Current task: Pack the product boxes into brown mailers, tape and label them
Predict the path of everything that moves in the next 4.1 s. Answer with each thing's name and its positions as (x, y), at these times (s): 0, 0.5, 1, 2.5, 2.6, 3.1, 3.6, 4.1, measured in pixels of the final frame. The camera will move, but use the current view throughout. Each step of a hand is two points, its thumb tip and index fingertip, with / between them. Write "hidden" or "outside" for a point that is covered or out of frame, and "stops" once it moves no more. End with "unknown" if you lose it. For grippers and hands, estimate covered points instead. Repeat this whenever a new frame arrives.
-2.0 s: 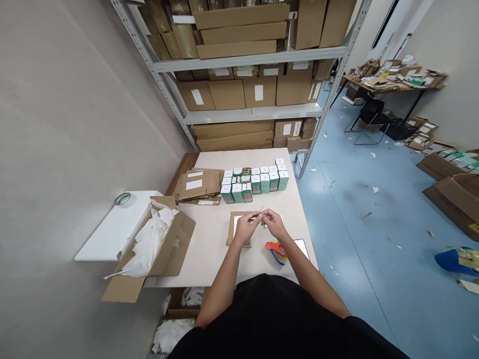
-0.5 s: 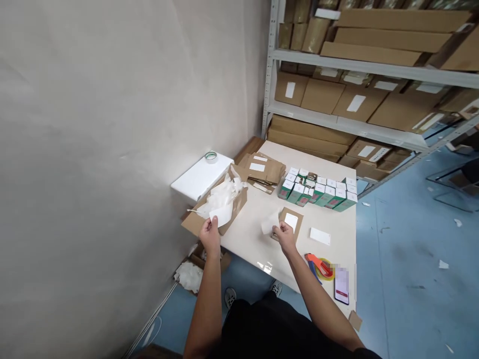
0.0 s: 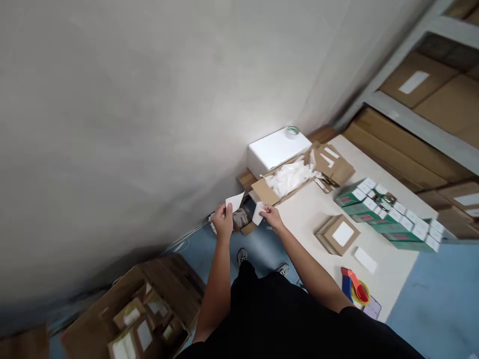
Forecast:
small brown cardboard mailer box: (338, 235) (338, 235) (338, 235) (338, 235) (338, 235) (336, 228) (331, 216) (327, 209)
white adhesive label: (235, 201) (205, 214) (239, 201) (343, 227) (341, 227) (338, 227) (329, 206) hidden
left hand: (230, 205)/(231, 207) (204, 220)/(206, 220) (239, 211)/(240, 210) (334, 228)/(335, 226) (333, 227)/(334, 225) (333, 226)/(333, 221) (330, 215)/(326, 208) (326, 215)/(320, 201)
right hand: (260, 212)/(262, 211) (234, 206)/(235, 206) (250, 206)/(247, 213) (341, 238)/(346, 240) (339, 237)/(344, 239) (337, 237)/(343, 243) (336, 232)/(338, 230) (330, 221)/(332, 216)

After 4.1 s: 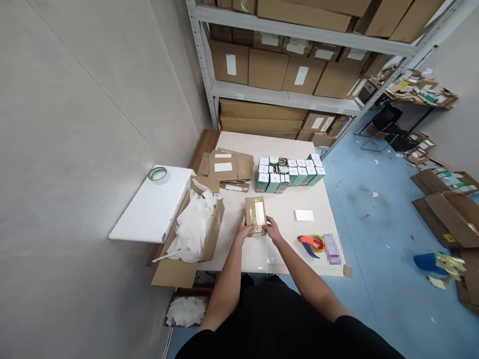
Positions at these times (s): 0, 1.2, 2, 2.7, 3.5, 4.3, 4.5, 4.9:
small brown cardboard mailer box: (255, 215) (232, 325) hidden hidden hidden hidden hidden hidden
orange and blue tape dispenser: (311, 244) (311, 244) (311, 244) (311, 244) (311, 244) (308, 241) (307, 240) (302, 239)
left hand: (257, 223)/(247, 211) (247, 349)/(213, 336) unknown
right hand: (264, 225)/(264, 216) (253, 317)/(239, 299) unknown

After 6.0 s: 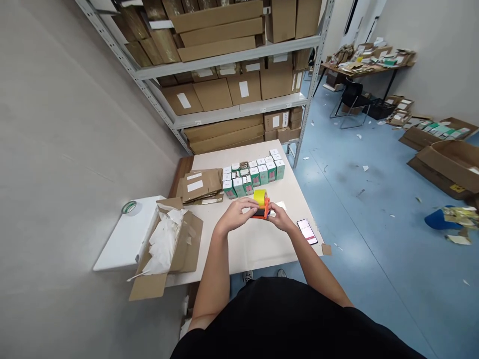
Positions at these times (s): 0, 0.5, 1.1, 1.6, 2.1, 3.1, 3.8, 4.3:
orange and blue tape dispenser: (260, 205) (258, 212) (242, 218) (223, 220) (193, 212) (125, 247) (123, 243) (123, 243)
left hand: (258, 209)/(262, 210) (256, 216)/(257, 221) (233, 214)/(236, 219) (188, 211)/(196, 213) (121, 243)/(96, 225) (55, 296)/(55, 289) (169, 214)/(170, 207) (222, 198)/(224, 191)
right hand: (263, 216)/(265, 213) (264, 220)/(266, 219) (249, 228)/(247, 220) (228, 229)/(226, 221) (196, 220)/(199, 216) (127, 254)/(125, 250) (191, 214)/(191, 205) (238, 200)/(240, 193)

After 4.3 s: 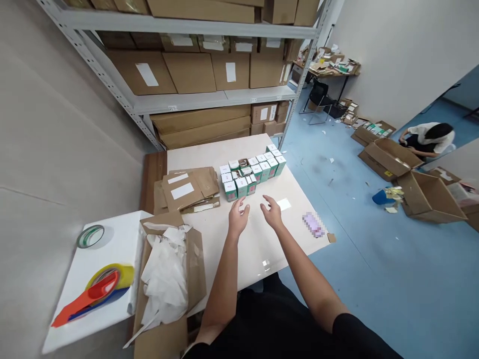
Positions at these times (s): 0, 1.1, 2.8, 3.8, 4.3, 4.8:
green and white product box: (251, 183) (257, 182) (240, 233) (242, 237) stops
pale green tumbler: hidden hidden hidden (240, 234) (239, 233) (237, 222)
left hand: (248, 205)/(246, 197) (258, 189)/(259, 180) (240, 236)/(235, 227) (241, 245)/(236, 229) (242, 244)/(237, 229) (243, 251)/(234, 228)
right hand: (262, 204)/(262, 196) (261, 189)/(258, 179) (245, 241)/(238, 231) (248, 228)/(248, 218) (238, 240)/(241, 231) (236, 212)/(242, 202)

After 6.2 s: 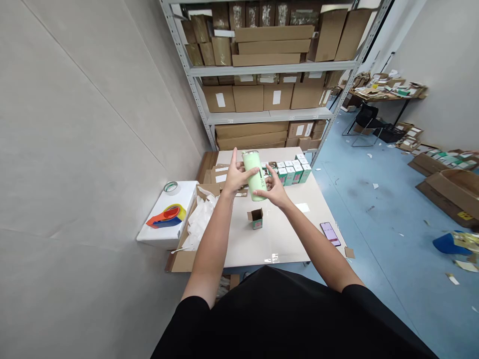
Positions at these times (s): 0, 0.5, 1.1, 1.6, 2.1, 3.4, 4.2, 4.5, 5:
green and white product box: (256, 218) (256, 218) (256, 218) (256, 218) (256, 218) (257, 218) (255, 218) (255, 217) (250, 207)
pale green tumbler: (254, 176) (256, 175) (254, 175) (256, 178) (253, 183) (253, 205) (255, 216) hidden hidden
left hand: (257, 169)/(234, 147) (256, 168)/(237, 147) (257, 170)/(235, 146) (255, 172)/(239, 151) (253, 176)/(238, 155) (255, 204)/(246, 195) (247, 216)/(246, 214) (252, 218)/(250, 215) (247, 206)/(246, 202)
right hand: (255, 192)/(267, 165) (255, 196)/(264, 167) (253, 196)/(268, 166) (254, 196)/(267, 168) (250, 198)/(265, 171) (263, 215)/(263, 218) (262, 216)/(262, 214) (259, 217)/(258, 217) (253, 206)/(254, 205)

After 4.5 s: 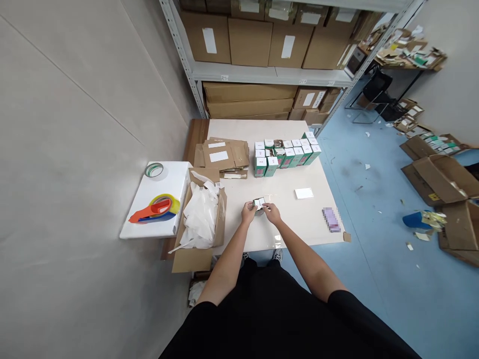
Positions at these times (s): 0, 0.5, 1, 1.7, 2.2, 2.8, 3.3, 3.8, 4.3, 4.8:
orange and blue tape dispenser: (156, 208) (156, 208) (156, 208) (156, 208) (159, 214) (231, 186) (300, 201) (316, 222) (321, 225) (321, 225)
green and white product box: (259, 205) (253, 194) (251, 190) stops
left hand: (256, 207)/(253, 203) (250, 193)/(248, 188) (247, 187)/(243, 182) (196, 205)/(193, 197) (122, 270)/(119, 262) (185, 210)/(182, 203) (268, 195)/(265, 190) (281, 201)/(278, 197) (297, 190)/(294, 184) (233, 179)/(229, 173)
right hand: (264, 207)/(263, 206) (256, 194)/(256, 192) (254, 188)/(257, 184) (214, 198)/(211, 190) (164, 222)/(165, 218) (232, 198)/(231, 195) (300, 210)/(301, 209) (316, 230)/(315, 226) (316, 193)/(316, 184) (263, 176)/(258, 167)

